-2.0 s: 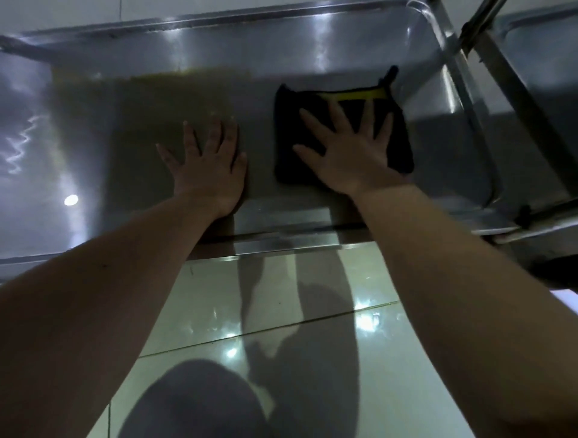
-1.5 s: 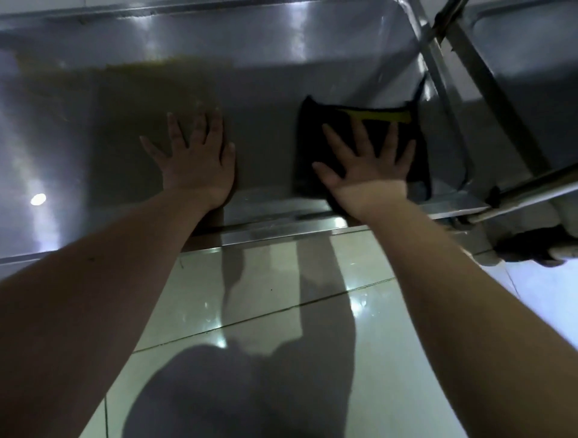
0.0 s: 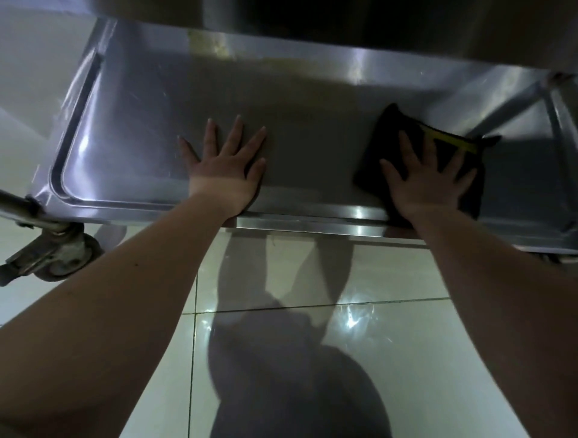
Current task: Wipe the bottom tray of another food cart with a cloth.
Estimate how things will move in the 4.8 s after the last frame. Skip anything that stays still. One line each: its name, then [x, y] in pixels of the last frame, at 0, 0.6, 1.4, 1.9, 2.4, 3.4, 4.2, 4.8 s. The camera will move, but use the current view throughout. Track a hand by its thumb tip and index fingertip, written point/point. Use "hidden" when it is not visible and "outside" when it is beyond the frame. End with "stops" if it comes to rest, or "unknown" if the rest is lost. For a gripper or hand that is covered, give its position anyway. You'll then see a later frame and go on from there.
dark gray and yellow cloth: [423, 172] [436, 177] [278, 165] [287, 95] [287, 168] [241, 104] [207, 152] [191, 143]
left hand: [261, 157]/[261, 126] [231, 153]/[228, 122] [322, 174]/[315, 139] [328, 104]/[320, 75] [322, 188]/[322, 154] [278, 117]/[275, 88] [246, 165]/[242, 133] [232, 162]/[230, 126]
right hand: [384, 159]/[404, 133] [403, 166]/[425, 143] [340, 165]/[345, 136] [341, 169]/[349, 138] [360, 180]/[379, 145] [352, 177]/[374, 145] [285, 187]/[297, 152] [284, 185]/[296, 149]

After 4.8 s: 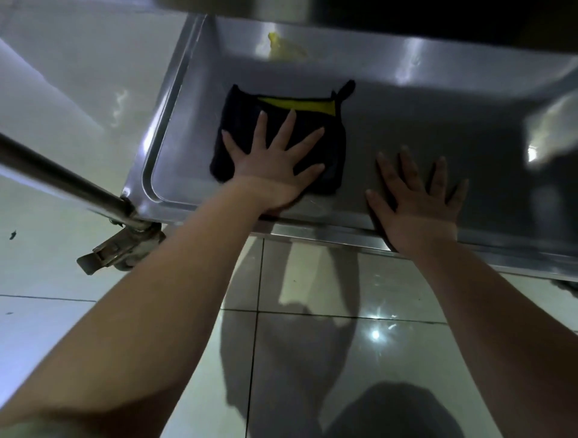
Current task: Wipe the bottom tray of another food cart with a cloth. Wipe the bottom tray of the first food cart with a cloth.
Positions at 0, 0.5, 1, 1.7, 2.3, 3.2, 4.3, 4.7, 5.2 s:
dark gray and yellow cloth: [280, 142] [261, 176] [237, 91] [277, 186] [299, 187] [316, 192] hidden hidden hidden
left hand: [320, 163]/[319, 126] [303, 196]/[300, 158] [278, 107]/[273, 79] [325, 210]/[321, 170] [348, 213]/[340, 170] [252, 194]/[279, 162] unknown
right hand: [371, 191]/[385, 154] [334, 186]/[334, 150] [336, 186]/[336, 151] [343, 194]/[341, 154] [361, 172]/[369, 136] [346, 198]/[358, 167] unknown

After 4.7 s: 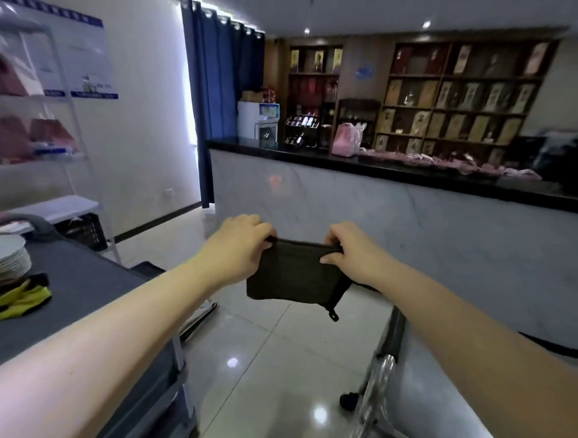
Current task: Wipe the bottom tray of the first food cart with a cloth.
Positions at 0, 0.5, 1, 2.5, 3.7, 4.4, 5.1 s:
dark gray and yellow cloth: [297, 273] [326, 183] [337, 168] [561, 175] outside [502, 352] [450, 388]
left hand: [267, 237]/[273, 233] [306, 155]/[310, 153] [323, 149]/[327, 147] [572, 156]/outside outside [528, 369]/[522, 372] [481, 437]/outside
right hand: [321, 258]/[327, 246] [342, 168]/[343, 160] [348, 156]/[349, 152] outside outside [491, 346]/[488, 350] [459, 391]/[449, 388]

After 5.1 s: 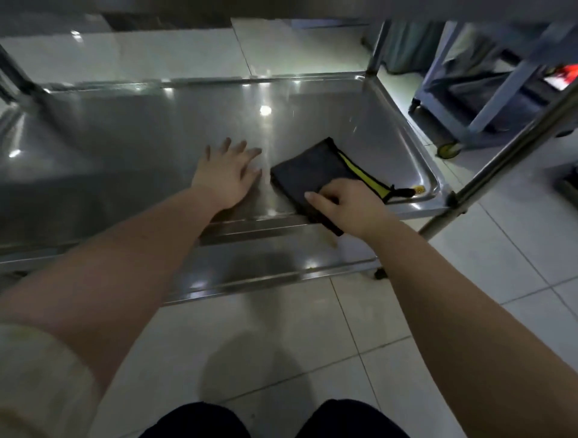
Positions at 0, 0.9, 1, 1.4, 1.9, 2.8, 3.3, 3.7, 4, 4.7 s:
dark gray and yellow cloth: [327, 182] [365, 183] [410, 181] [339, 178] [314, 166] [365, 175] [256, 181] [376, 174] [229, 161] [245, 175]
left hand: [255, 165]/[256, 147] [265, 172]/[267, 151] [266, 172]/[266, 152] [265, 172]/[265, 152] [265, 173]/[258, 149] [230, 167]/[234, 148] [180, 168]/[185, 148] [183, 166]/[189, 147] [178, 166]/[180, 145] [180, 165]/[183, 145]
right hand: [308, 193]/[323, 208] [338, 181]/[341, 158] [382, 177]/[388, 157] [312, 179]/[316, 155] [283, 160]/[290, 141] [337, 167]/[344, 146] [216, 176]/[233, 154] [348, 159]/[362, 145] [192, 158]/[205, 140] [207, 168]/[223, 147]

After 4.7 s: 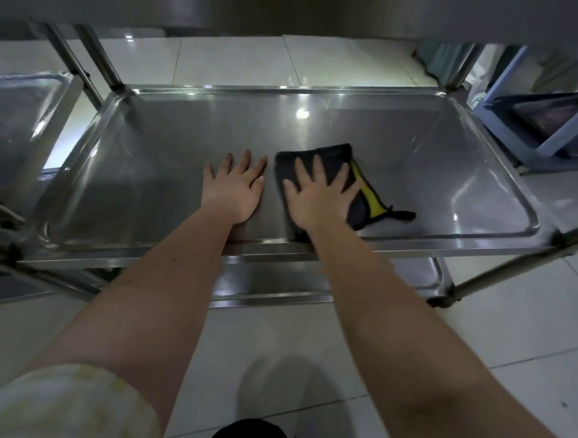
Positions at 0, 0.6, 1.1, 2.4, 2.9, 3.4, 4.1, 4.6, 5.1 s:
dark gray and yellow cloth: [324, 190] [352, 201] [296, 200] [190, 200] [111, 209] [126, 213] [95, 212] [231, 218] [198, 228]
left hand: [261, 175]/[263, 154] [260, 177]/[263, 156] [325, 193]/[310, 167] [235, 200]/[211, 166] [151, 211]/[130, 176] [172, 215]/[146, 178] [142, 213]/[114, 177] [271, 228]/[245, 186] [242, 229]/[215, 191]
right hand: [289, 180]/[303, 159] [316, 184]/[331, 164] [336, 187]/[336, 167] [279, 196]/[280, 174] [277, 199]/[280, 174] [276, 200]/[278, 175] [275, 199]/[280, 173] [297, 187]/[298, 173] [281, 198]/[287, 176]

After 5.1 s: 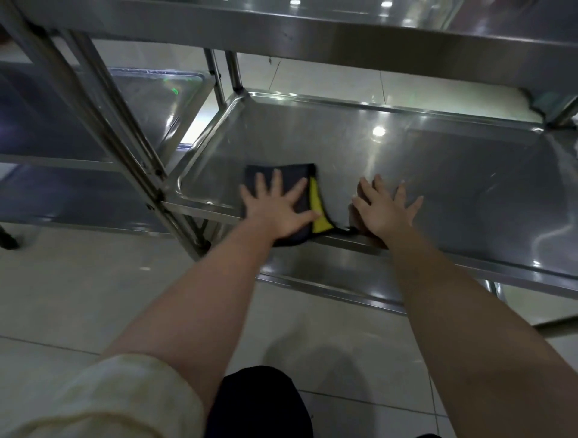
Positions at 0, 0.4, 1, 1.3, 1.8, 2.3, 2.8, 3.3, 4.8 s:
dark gray and yellow cloth: [284, 203] [340, 219] [336, 218] [344, 219] [422, 234] [439, 348] [434, 299] [483, 297] [405, 281]
left hand: [318, 211]/[302, 178] [326, 187]/[325, 174] [320, 185]/[323, 176] [332, 178]/[339, 172] [384, 204]/[399, 194] [414, 320]/[426, 316] [413, 269]/[413, 256] [373, 267]/[370, 249] [366, 265]/[367, 247]
right hand: [354, 195]/[362, 178] [381, 183]/[380, 169] [333, 217]/[336, 205] [370, 186]/[369, 172] [470, 219]/[461, 206] [469, 344]/[462, 333] [458, 278]/[461, 264] [462, 287]/[474, 274] [382, 277]/[393, 259]

